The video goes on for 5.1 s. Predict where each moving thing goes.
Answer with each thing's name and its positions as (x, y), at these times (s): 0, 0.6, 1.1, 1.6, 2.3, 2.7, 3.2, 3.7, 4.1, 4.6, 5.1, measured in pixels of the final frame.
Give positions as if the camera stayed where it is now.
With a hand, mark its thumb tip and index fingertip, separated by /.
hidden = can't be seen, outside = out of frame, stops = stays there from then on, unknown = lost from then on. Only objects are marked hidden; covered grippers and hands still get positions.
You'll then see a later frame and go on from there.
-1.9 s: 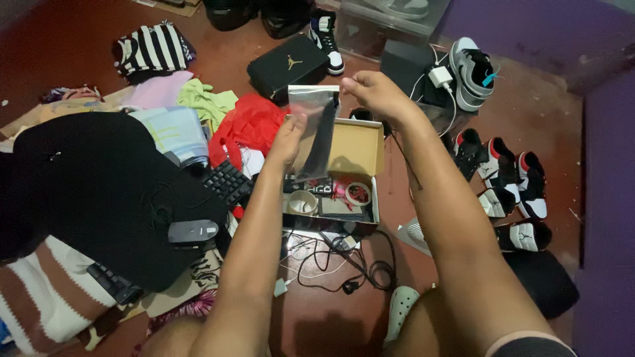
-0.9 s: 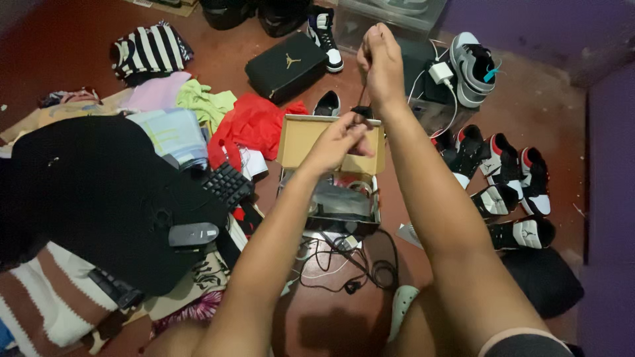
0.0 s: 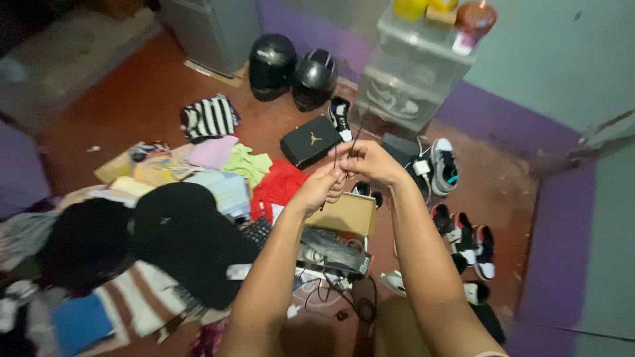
black zip tie: (334, 164) (185, 46) hidden hidden hidden hidden hidden hidden hidden hidden hidden
black zip tie: (357, 134) (197, 19) hidden hidden hidden hidden hidden hidden hidden hidden hidden
left hand: (342, 167)/(340, 178) (182, 68)/(188, 80) outside unknown
right hand: (342, 164)/(336, 158) outside unknown

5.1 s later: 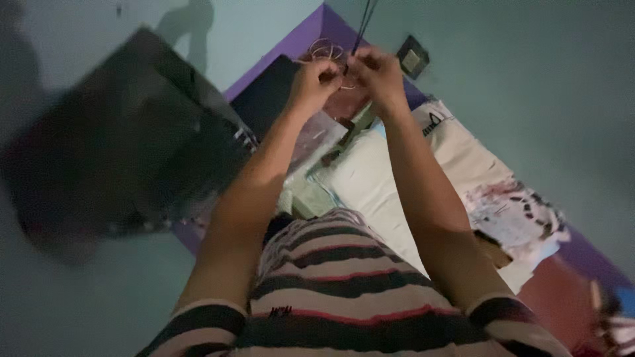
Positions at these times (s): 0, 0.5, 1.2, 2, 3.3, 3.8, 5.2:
black zip tie: (360, 30) (362, 0) (366, 34) (323, 91) (340, 86) hidden (330, 112)
black zip tie: (364, 30) (365, 1) (369, 34) (323, 91) (342, 88) hidden (330, 112)
black folding lap table: (266, 97) (266, 97) (266, 97) (271, 94) (305, 95) (321, 103) (316, 117)
white power strip with cord: hidden hidden hidden (318, 90) (348, 75) (365, 78) (353, 98)
left hand: (340, 80)/(337, 74) (329, 46)/(330, 39) (335, 49)/(336, 51) (295, 77)/(289, 73) (332, 77)/(333, 62) (347, 90)/(347, 78) (333, 119)/(331, 113)
right hand: (353, 61)/(353, 63) (344, 37)/(346, 40) (358, 63)/(358, 65) (316, 106)/(318, 108) (325, 98)/(328, 94) (343, 109)/(345, 104) (336, 120)/(339, 116)

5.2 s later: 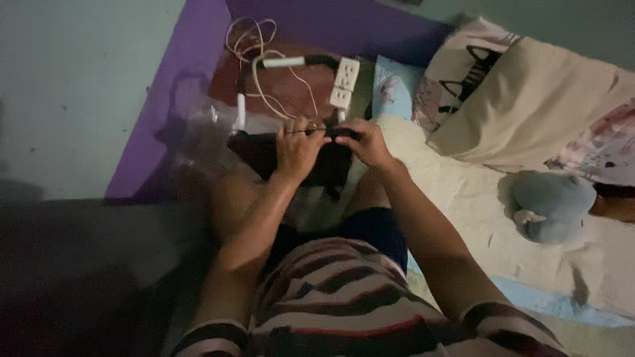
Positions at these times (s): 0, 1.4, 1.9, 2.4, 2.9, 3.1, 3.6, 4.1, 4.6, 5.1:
black zip tie: (317, 130) (299, 159) hidden hidden hidden (383, 121) (380, 97) (368, 109) (356, 121) (352, 127)
black zip tie: (317, 130) (299, 159) hidden hidden hidden (383, 121) (384, 98) (370, 109) (356, 121) (352, 127)
black folding lap table: (293, 149) (294, 164) (290, 168) (304, 179) (306, 181) (306, 177) (298, 175) (301, 171) (296, 170) (301, 170)
white power strip with cord: (344, 82) (341, 105) (360, 129) (353, 163) (360, 165) (362, 153) (358, 131) (361, 134) (359, 143) (359, 139)
left hand: (329, 142)/(320, 132) (261, 113)/(220, 88) (256, 132)/(241, 107) (263, 147)/(249, 117) (264, 153)/(245, 113) (267, 153)/(243, 109) (271, 150)/(264, 144) (293, 164)/(289, 163) (296, 162)/(289, 163) (300, 109)/(302, 105)
right hand: (337, 140)/(337, 129) (335, 164)/(342, 150) (296, 134)/(302, 124) (287, 111)/(287, 97) (357, 143)/(376, 137) (367, 151)/(374, 151) (371, 115)/(361, 125) (372, 119)/(368, 121) (340, 166)/(372, 130) (343, 159)/(362, 127)

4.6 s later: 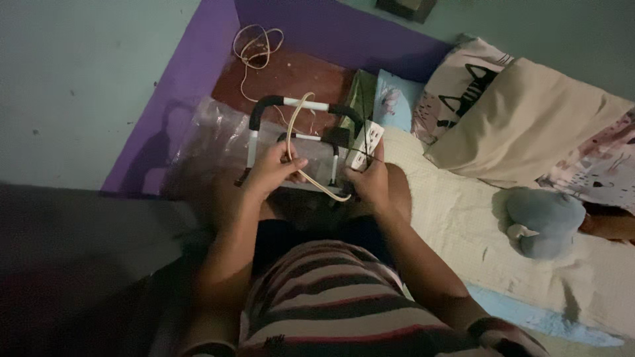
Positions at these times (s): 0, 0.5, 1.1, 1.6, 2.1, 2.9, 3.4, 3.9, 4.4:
black zip tie: (363, 124) (359, 130) (355, 123) (354, 119) (356, 123) (356, 106) (339, 99) (331, 105) (337, 109)
black zip tie: (363, 124) (359, 130) (355, 123) (354, 118) (356, 122) (356, 106) (350, 112) (384, 117) (424, 161)
white power strip with cord: (365, 146) (365, 142) (360, 132) (361, 132) (359, 138) (361, 144) stops
left hand: (302, 160)/(296, 160) (311, 106)/(313, 104) (230, 90)/(229, 88) (338, 141)/(334, 126) (362, 137)/(360, 126) (365, 126)/(361, 121) (356, 117)/(349, 106) (368, 128)/(368, 119) (363, 126)/(364, 115)
right hand: (345, 167)/(378, 134) (348, 160)/(368, 131) (347, 151)/(367, 128) (346, 150)/(369, 128) (381, 150)/(377, 137) (370, 134)/(370, 133) (384, 130)/(385, 130) (375, 136)/(376, 135) (423, 173)/(423, 169)

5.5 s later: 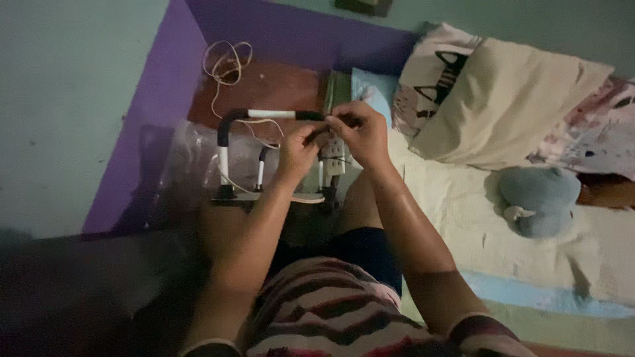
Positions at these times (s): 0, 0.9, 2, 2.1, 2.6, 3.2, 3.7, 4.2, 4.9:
black zip tie: (325, 124) (352, 149) (334, 145) (334, 146) (332, 143) (330, 137) (329, 138) (329, 135) (329, 132)
left hand: (327, 135)/(329, 125) (318, 149)/(316, 144) (317, 145)/(318, 144) (317, 146)/(316, 144) (306, 141)/(308, 140) (303, 137)/(303, 136) (298, 139)/(300, 134) (301, 135)/(300, 130) (302, 132)/(301, 127)
right hand: (329, 121)/(334, 113) (355, 149)/(361, 146) (333, 155)/(333, 147) (331, 157)/(332, 148) (337, 145)/(326, 141) (318, 137)/(311, 136) (318, 134)/(309, 133) stops

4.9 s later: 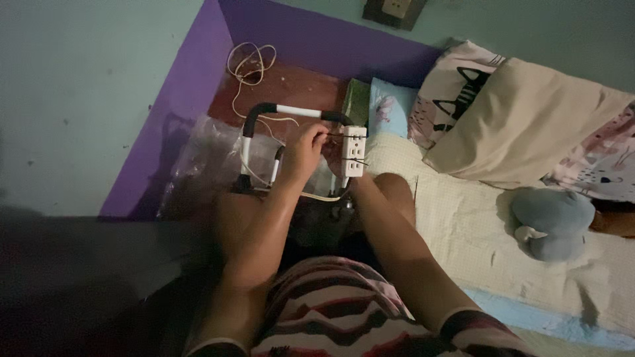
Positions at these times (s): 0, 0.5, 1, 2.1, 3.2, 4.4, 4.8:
left hand: (324, 133)/(324, 128) (327, 134)/(326, 130) (325, 135)/(326, 131) (326, 134)/(324, 134) (315, 131)/(314, 134) (345, 136)/(340, 128) (350, 138)/(342, 136)
right hand: (338, 133)/(330, 133) (338, 134)/(331, 134) (337, 134)/(331, 134) (332, 137)/(328, 133) (345, 145)/(345, 139) (362, 135)/(359, 126) (357, 134)/(361, 128)

